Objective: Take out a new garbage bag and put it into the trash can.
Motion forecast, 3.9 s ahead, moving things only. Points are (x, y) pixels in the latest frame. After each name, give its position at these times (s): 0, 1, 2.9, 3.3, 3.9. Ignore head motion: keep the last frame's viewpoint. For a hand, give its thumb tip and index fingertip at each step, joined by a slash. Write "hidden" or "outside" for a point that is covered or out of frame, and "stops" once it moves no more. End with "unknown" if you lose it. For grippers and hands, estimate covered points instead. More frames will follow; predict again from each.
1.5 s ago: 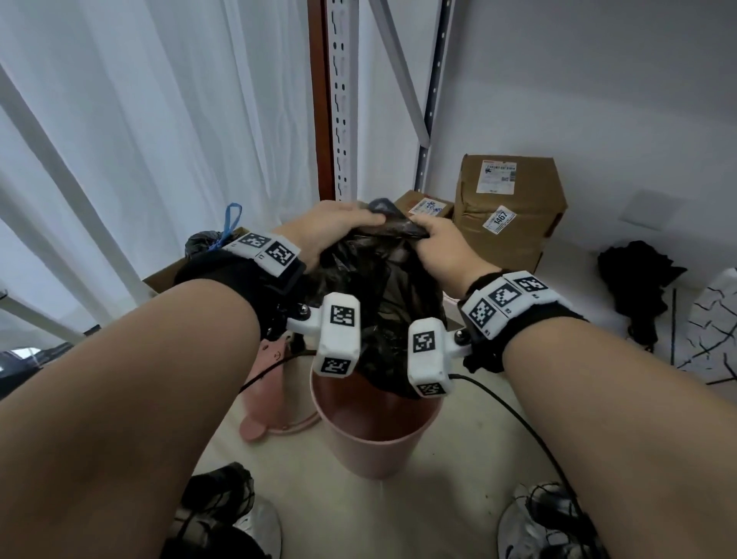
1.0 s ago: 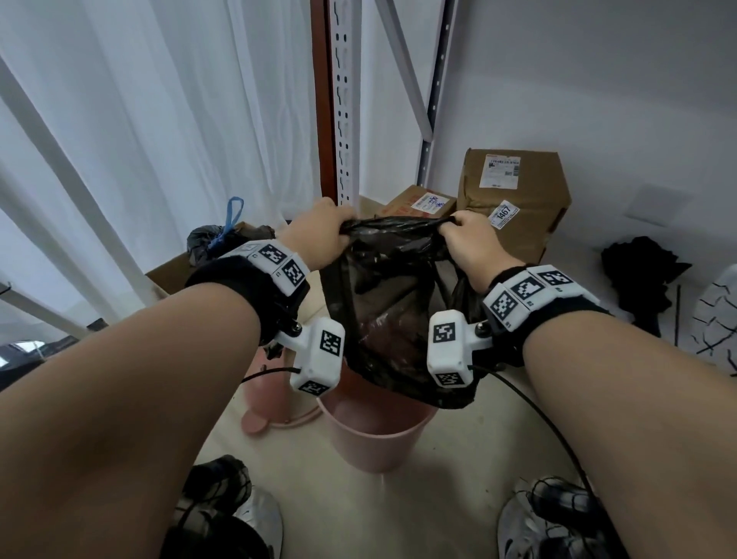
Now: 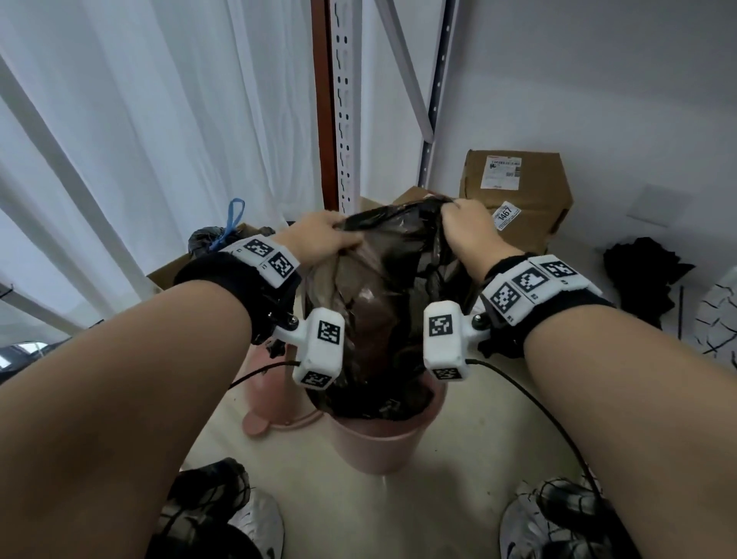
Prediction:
black garbage bag: (380, 305) (381, 342) (374, 338) (370, 322) (364, 328)
left hand: (362, 239)/(360, 245) (357, 273)/(371, 269) (308, 297)/(300, 299) (309, 285)/(326, 277) (305, 279)/(316, 283)
right hand: (440, 210)/(432, 231) (435, 311)/(438, 318) (450, 284)/(438, 284) (447, 256)/(439, 270) (408, 329)/(436, 301)

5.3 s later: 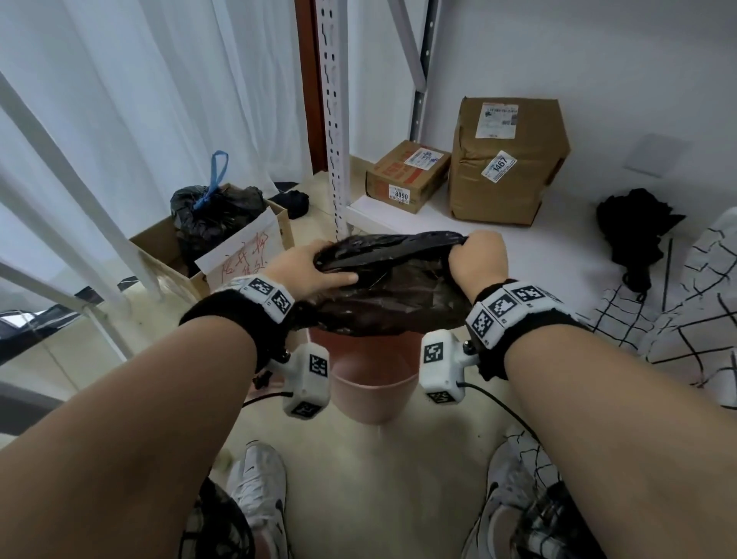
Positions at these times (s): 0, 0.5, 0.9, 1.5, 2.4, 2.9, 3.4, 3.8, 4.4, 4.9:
black garbage bag: (386, 285) (378, 304) (373, 296) (373, 275) (368, 304) (363, 317) (373, 344) (370, 350) (370, 333) (364, 328)
left hand: (359, 272)/(338, 256) (341, 277)/(323, 278) (359, 240)/(353, 245) (344, 197)/(332, 209) (327, 267)/(334, 278) (319, 273)/(335, 266) (361, 346)/(368, 312) (353, 339)/(352, 333) (344, 308)/(339, 321) (343, 297)/(353, 281)
right hand: (464, 245)/(465, 250) (419, 238)/(399, 243) (374, 245)/(439, 191) (414, 274)/(426, 277) (422, 254)/(434, 243) (412, 322)/(409, 325) (388, 343)/(385, 321) (387, 338)/(386, 330) (387, 305)/(388, 305) (388, 312)/(386, 305)

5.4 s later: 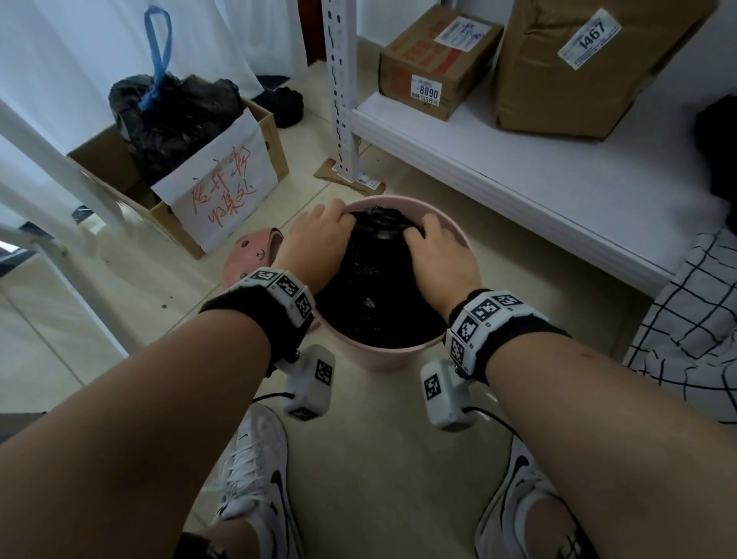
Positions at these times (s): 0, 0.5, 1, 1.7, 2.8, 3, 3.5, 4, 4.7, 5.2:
black garbage bag: (378, 280) (390, 263) (386, 260) (380, 260) (389, 222) (392, 221) (393, 220) (390, 235) (404, 238) (422, 258)
pink trash can: (386, 286) (386, 286) (386, 286) (386, 286) (386, 286) (386, 286) (386, 286) (386, 286) (394, 287) (417, 297)
left hand: (342, 233)/(349, 220) (358, 213)/(343, 199) (360, 221)/(316, 230) (314, 250)/(312, 247) (410, 299)/(392, 289) (407, 285)/(398, 275) (390, 285)/(395, 269) (312, 297)/(318, 295) (323, 249)/(322, 255) (354, 247)/(340, 254)
right hand: (407, 253)/(407, 238) (447, 223)/(445, 193) (434, 223)/(448, 241) (452, 252)/(440, 257) (455, 264)/(456, 271) (449, 267)/(469, 257) (404, 309)/(403, 283) (411, 292)/(420, 273) (383, 302)/(401, 279) (419, 275)/(425, 276)

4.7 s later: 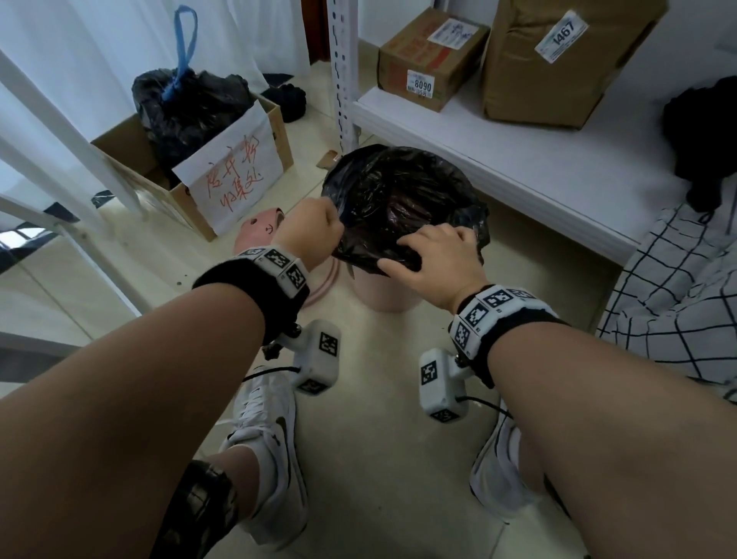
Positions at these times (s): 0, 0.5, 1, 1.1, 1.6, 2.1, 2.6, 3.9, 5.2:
black garbage bag: (402, 205) (418, 224) (412, 218) (408, 219) (414, 221) (419, 233) (413, 221) (405, 227) (395, 236)
pink trash can: (394, 244) (413, 254) (406, 249) (405, 249) (407, 246) (410, 251) (411, 253) (397, 273) (397, 273)
left hand: (331, 215)/(330, 222) (358, 216)/(346, 223) (331, 217)/(330, 232) (333, 222)/(325, 233) (340, 232)/(332, 234) (405, 234)/(405, 223) (441, 257)/(420, 263) (400, 296)/(412, 252) (323, 265)/(325, 269)
right hand: (384, 259)/(399, 244) (415, 237)/(420, 241) (380, 251)/(377, 259) (401, 241)/(400, 247) (343, 233)/(350, 247) (441, 221)/(444, 221) (486, 216)/(489, 210) (456, 275)/(461, 272) (449, 283)/(460, 298)

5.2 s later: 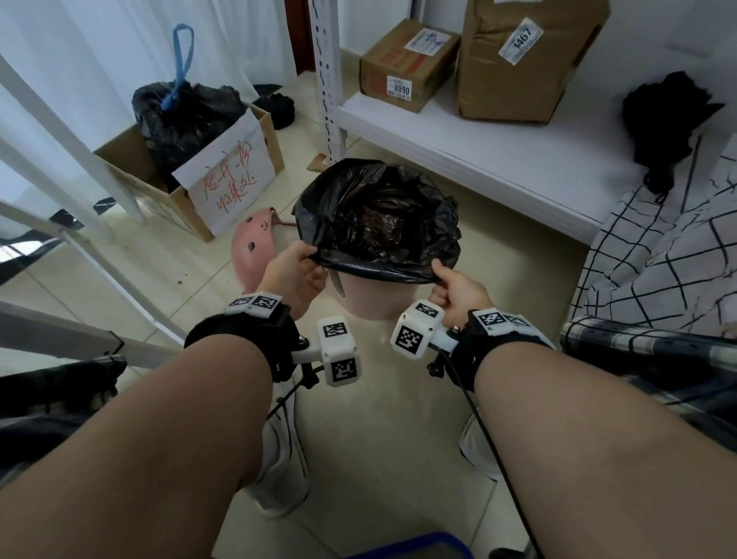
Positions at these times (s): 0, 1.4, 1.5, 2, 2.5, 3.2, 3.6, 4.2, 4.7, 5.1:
black garbage bag: (379, 221) (378, 214) (388, 219) (400, 229) (401, 225) (393, 236) (381, 236) (387, 230) (379, 239) (362, 227)
pink trash can: (378, 256) (377, 248) (389, 253) (401, 255) (402, 255) (393, 259) (387, 263) stops
left hand: (315, 251)/(316, 253) (311, 225)/(302, 244) (312, 231)/(300, 250) (325, 255)/(315, 266) (343, 206)/(345, 198) (344, 216)/(338, 187) (408, 285)/(391, 271) (381, 251)/(373, 253) (344, 202)/(344, 196) (313, 188)/(300, 198)
right hand: (430, 263)/(440, 275) (347, 265)/(352, 268) (365, 280)/(372, 276) (341, 246)/(340, 232) (355, 245)/(368, 244) (449, 230)/(458, 185) (410, 230)/(395, 198) (397, 242)/(398, 246) (404, 197)/(400, 179) (367, 178)/(358, 162)

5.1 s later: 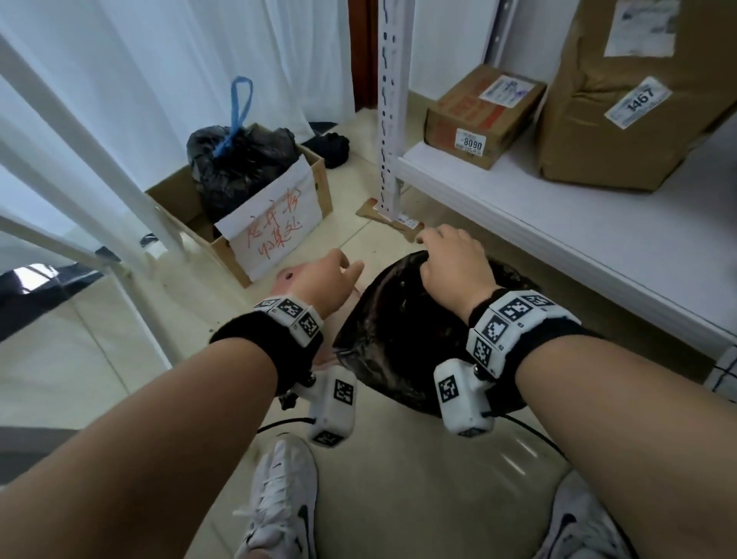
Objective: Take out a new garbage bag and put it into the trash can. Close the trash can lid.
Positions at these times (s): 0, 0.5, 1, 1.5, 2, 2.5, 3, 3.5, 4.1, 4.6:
black garbage bag: (420, 328) (422, 327) (419, 330) (510, 419) stops
pink bear-face trash can lid: (311, 302) (316, 308) (309, 260) (427, 212) (468, 310) (466, 316) (477, 311) (450, 302) (452, 290) (454, 293)
left hand: (363, 261)/(347, 267) (325, 306)/(286, 281) (270, 248)/(253, 225) (366, 158)/(407, 87) (408, 283)/(374, 248) (397, 295)/(385, 329) (394, 301)/(389, 313) (368, 297)/(366, 310) (374, 303)/(374, 290) (379, 303)/(383, 284)
right hand: (429, 257)/(419, 235) (363, 264)/(363, 272) (372, 249)/(370, 255) (503, 172)/(558, 139) (572, 302)/(550, 283) (567, 311)/(552, 276) (553, 343)/(566, 337) (518, 320)/(531, 323) (520, 322)/(526, 303) (508, 323)/(511, 303)

